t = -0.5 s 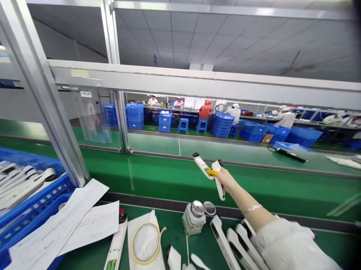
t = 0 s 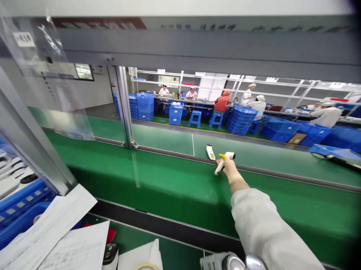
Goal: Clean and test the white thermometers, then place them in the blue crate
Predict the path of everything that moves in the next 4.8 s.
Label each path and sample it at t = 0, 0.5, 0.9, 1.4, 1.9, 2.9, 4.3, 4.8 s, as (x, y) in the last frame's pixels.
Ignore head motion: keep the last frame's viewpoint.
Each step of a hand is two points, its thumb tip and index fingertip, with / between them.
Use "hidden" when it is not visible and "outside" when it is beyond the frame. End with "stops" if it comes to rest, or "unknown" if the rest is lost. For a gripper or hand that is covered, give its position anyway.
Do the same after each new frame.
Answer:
white thermometer: (223, 162) (350, 239) hidden hidden hidden hidden hidden hidden
right hand: (220, 154)/(220, 155) (320, 210)/(304, 188) outside outside unknown

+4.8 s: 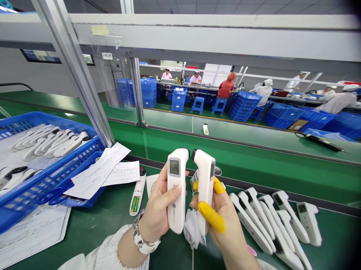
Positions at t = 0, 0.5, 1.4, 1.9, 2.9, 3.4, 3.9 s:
white thermometer: (205, 191) (205, 191) (206, 194) (199, 196) (201, 193) (199, 190) (197, 191)
left hand: (181, 185)/(176, 162) (178, 182)/(182, 169) (175, 179)/(183, 183) (169, 171)/(185, 172) (177, 174)/(188, 171) (174, 172)/(185, 171) (175, 173)/(183, 164)
right hand: (199, 202)/(201, 179) (213, 189)/(202, 180) (213, 187)/(199, 189) (214, 186)/(204, 178) (217, 181)/(207, 172) (212, 182)/(206, 170) (204, 187)/(204, 166)

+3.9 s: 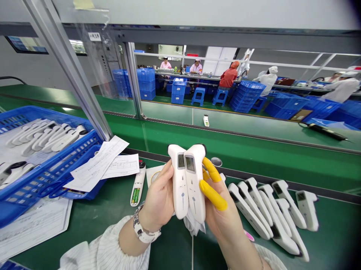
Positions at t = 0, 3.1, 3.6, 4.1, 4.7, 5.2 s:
white thermometer: (223, 180) (223, 180) (219, 188) (171, 208) (176, 212) (178, 211)
white thermometer: (249, 211) (249, 211) (240, 205) (198, 219) (192, 214) (192, 213)
left hand: (174, 164)/(182, 156) (227, 207)/(233, 204) (207, 201)/(211, 199) (177, 216)/(182, 211) (181, 232)/(189, 213) (181, 233)/(189, 213)

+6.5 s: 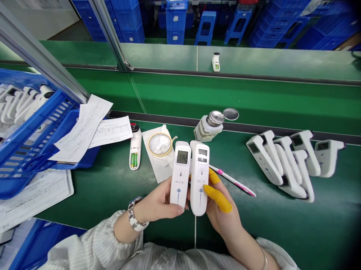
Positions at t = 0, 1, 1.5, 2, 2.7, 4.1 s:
white thermometer: (180, 175) (186, 172) (188, 174) (185, 169) (187, 165) (190, 167)
white thermometer: (199, 178) (200, 181) (199, 176) (195, 171) (195, 171) (199, 173)
pink and white toothbrush: (232, 181) (232, 181) (232, 181) (232, 181) (218, 166) (219, 164)
left hand: (185, 211)/(191, 181) (191, 199)/(187, 169) (197, 208)/(186, 167) (189, 197)/(181, 165) (183, 190)/(179, 164) (185, 190)/(183, 165)
right hand: (206, 183)/(201, 168) (196, 194)/(202, 172) (200, 183)/(203, 163) (204, 181)/(202, 164) (224, 182)/(215, 175) (223, 179)/(216, 181)

